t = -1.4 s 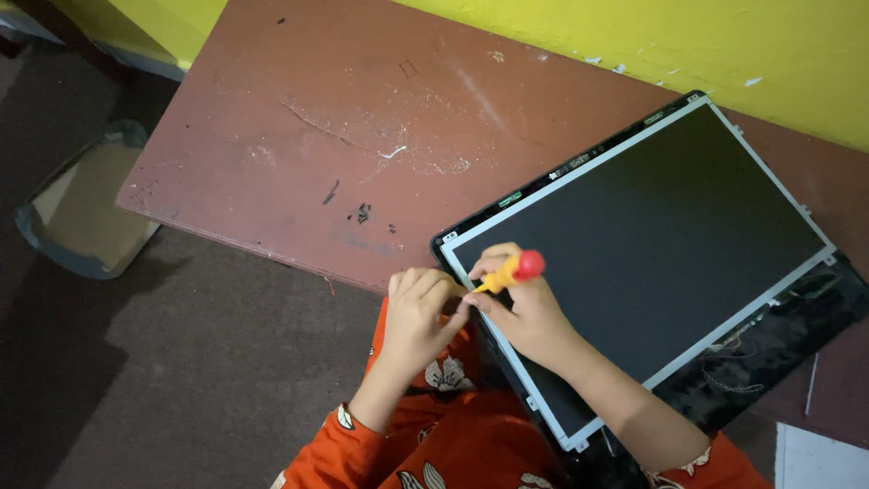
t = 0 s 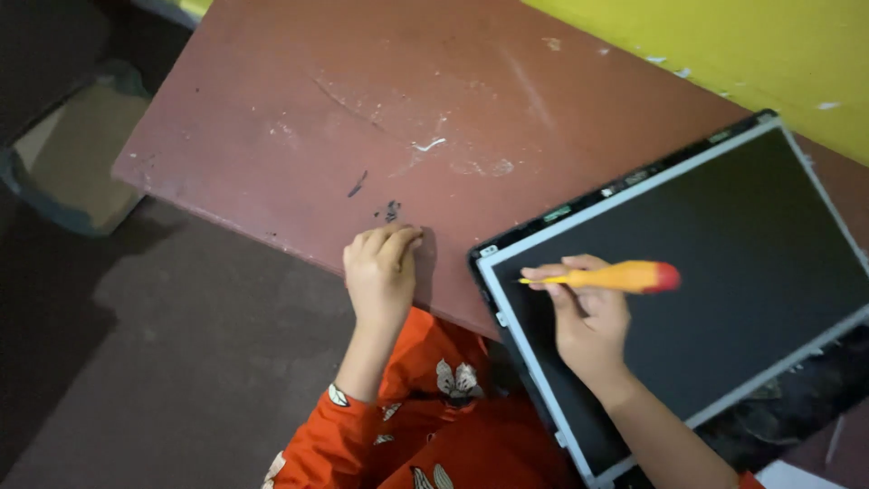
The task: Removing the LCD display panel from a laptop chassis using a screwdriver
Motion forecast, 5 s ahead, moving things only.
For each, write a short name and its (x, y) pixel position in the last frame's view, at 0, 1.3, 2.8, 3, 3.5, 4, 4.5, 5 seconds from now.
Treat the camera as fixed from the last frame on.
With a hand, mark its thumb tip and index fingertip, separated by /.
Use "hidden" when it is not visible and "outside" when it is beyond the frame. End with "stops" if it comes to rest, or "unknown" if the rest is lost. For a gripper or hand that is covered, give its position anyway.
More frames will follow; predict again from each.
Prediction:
yellow screwdriver with red cap: (614, 277) (609, 324) (557, 367) (553, 350) (520, 350) (528, 353) (548, 332) (540, 355)
laptop lid with LCD panel: (693, 302) (708, 328) (727, 362) stops
left hand: (420, 238)/(419, 235) (526, 375)/(476, 307) (579, 398)/(580, 359) (586, 397)/(567, 342) (560, 372)/(519, 348) (489, 347)/(485, 282) (486, 358)/(520, 316) (472, 355)/(492, 338)
right hand: (555, 282)/(566, 262) (559, 332)/(558, 322) (510, 376)/(510, 358) (497, 372)/(512, 357) (517, 355)/(525, 368) (521, 353)/(514, 329) (515, 348)/(511, 345) (518, 357)/(522, 340)

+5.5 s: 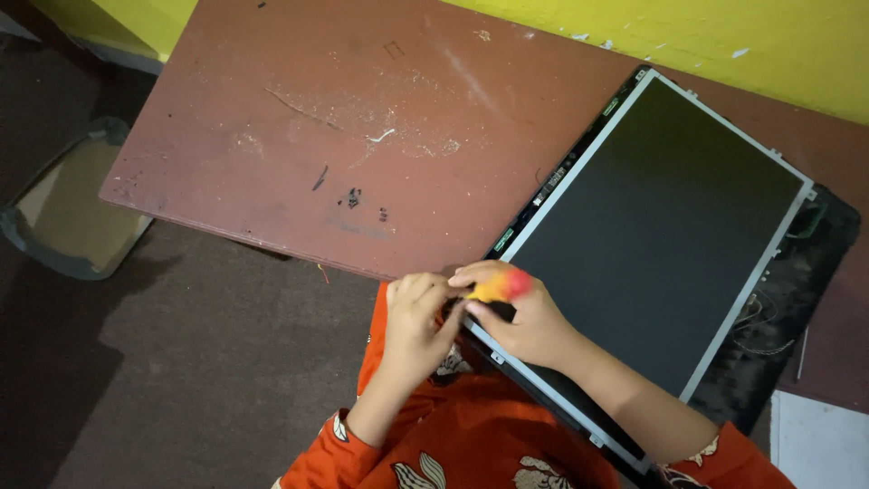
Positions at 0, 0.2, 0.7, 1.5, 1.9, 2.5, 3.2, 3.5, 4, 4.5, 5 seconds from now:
yellow screwdriver with red cap: (496, 288) (524, 304) (498, 272) (504, 270) (498, 263) (500, 275) (485, 279) (469, 273) (498, 288) (504, 264) (572, 254)
left hand: (465, 306)/(459, 301) (468, 308)/(458, 299) (461, 307)/(456, 291) (447, 299)/(451, 290) (457, 295)/(448, 298) (441, 295)/(448, 288) (457, 295)/(456, 293) (460, 298)/(449, 297) (448, 298)/(455, 292) (461, 297)/(453, 293) (375, 226)/(371, 225)
right hand: (466, 303)/(456, 286) (459, 306)/(457, 294) (470, 292)/(458, 233) (478, 287)/(465, 281) (482, 288)/(469, 269) (475, 288)/(470, 279) (470, 297)/(452, 281) (458, 295)/(452, 285) (478, 301)/(459, 288) (480, 292)/(464, 290) (505, 248)/(496, 244)

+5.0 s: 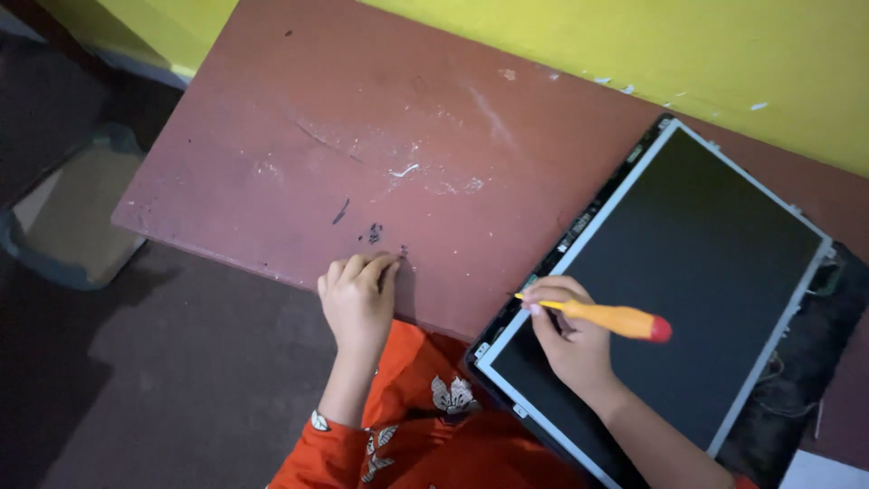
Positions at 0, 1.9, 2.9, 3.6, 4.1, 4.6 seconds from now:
yellow screwdriver with red cap: (604, 316) (665, 312) (655, 340) (572, 304) (518, 284) (500, 302)
laptop lid with LCD panel: (675, 318) (686, 335) (637, 322) (655, 322) stops
left hand: (395, 268)/(391, 266) (535, 367)/(528, 309) (519, 416)/(509, 419) (568, 479)/(570, 484) unknown
right hand: (533, 303)/(525, 299) (661, 265)/(645, 257) (622, 294)/(614, 283) (518, 311)/(504, 317) (463, 298)/(466, 304) (461, 306)/(461, 313)

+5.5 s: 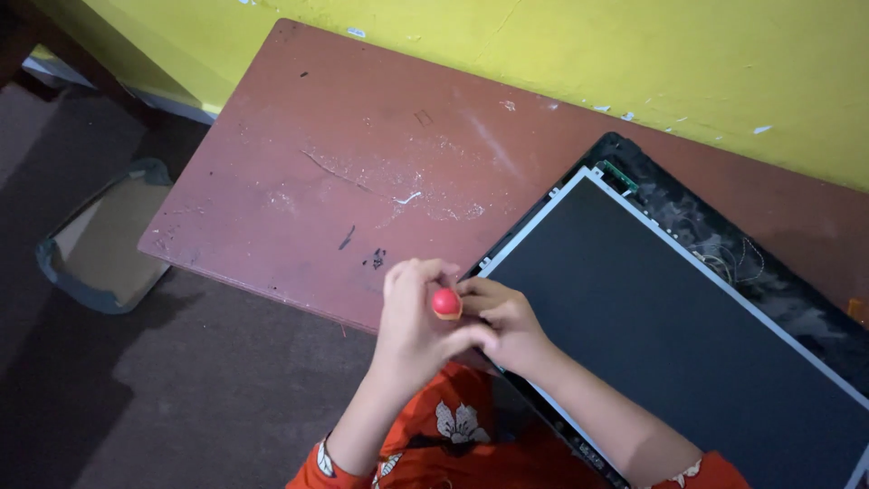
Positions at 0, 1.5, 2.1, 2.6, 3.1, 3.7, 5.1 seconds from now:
yellow screwdriver with red cap: (447, 306) (458, 309) (459, 296) (472, 285) (463, 307) (472, 295) (493, 282)
left hand: (491, 343)/(449, 271) (498, 312)/(461, 290) (480, 291)/(461, 297) (479, 292)/(464, 291) (467, 310)/(459, 305) (479, 317)/(474, 298) (470, 322)/(456, 317)
right hand: (461, 316)/(459, 327) (458, 318)/(461, 322) (480, 325)/(461, 325) (464, 289)/(484, 276) (496, 300)/(441, 299) (488, 305)/(471, 246) (470, 303)/(473, 262)

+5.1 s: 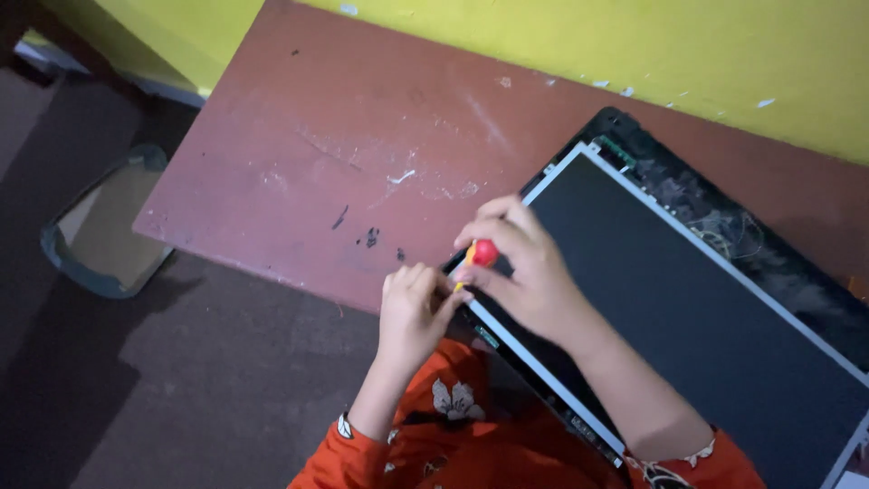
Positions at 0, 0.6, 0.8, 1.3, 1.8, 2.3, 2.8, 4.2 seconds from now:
yellow screwdriver with red cap: (477, 258) (463, 257) (460, 267) (467, 279) (474, 280) (472, 262) (481, 264) (555, 188)
left hand: (460, 300)/(445, 295) (460, 298)/(451, 284) (447, 285)/(446, 289) (447, 288)/(454, 282) (452, 307)/(431, 289) (453, 302)/(444, 288) (436, 293)/(436, 290) (430, 291)/(425, 270)
right hand: (453, 279)/(456, 238) (470, 259)/(451, 221) (470, 269)/(435, 243) (467, 284)/(431, 251) (450, 302)/(438, 289) (463, 285)/(432, 253) (454, 287)/(446, 287) (499, 217)/(509, 216)

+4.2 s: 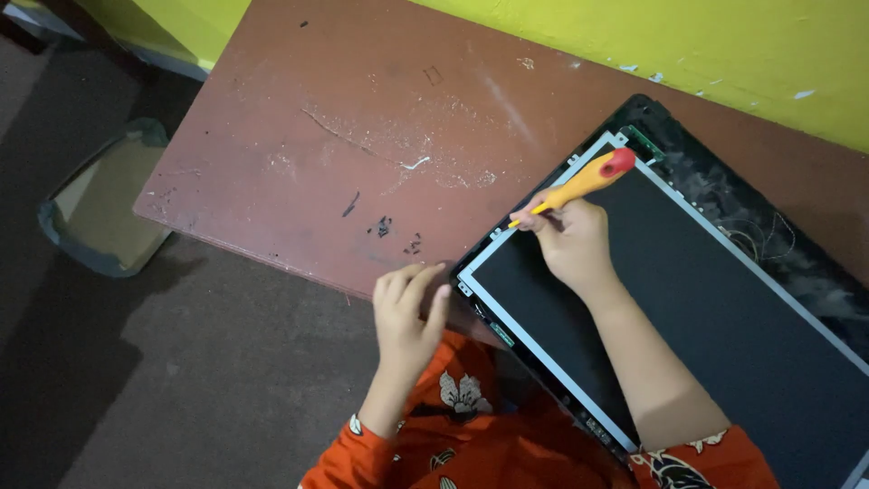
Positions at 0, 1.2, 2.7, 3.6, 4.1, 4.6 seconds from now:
yellow screwdriver with red cap: (581, 183) (523, 279) (501, 300) (502, 243) (496, 271) (502, 263)
left hand: (444, 286)/(440, 265) (473, 315)/(469, 272) (529, 330)/(499, 240) (481, 292)/(457, 243) (498, 305)/(493, 243) (510, 307)/(487, 250)
right hand: (520, 211)/(530, 211) (494, 288)/(498, 286) (477, 310)/(483, 306) (489, 282)/(481, 259) (481, 288)/(472, 286) (481, 287)/(483, 257)

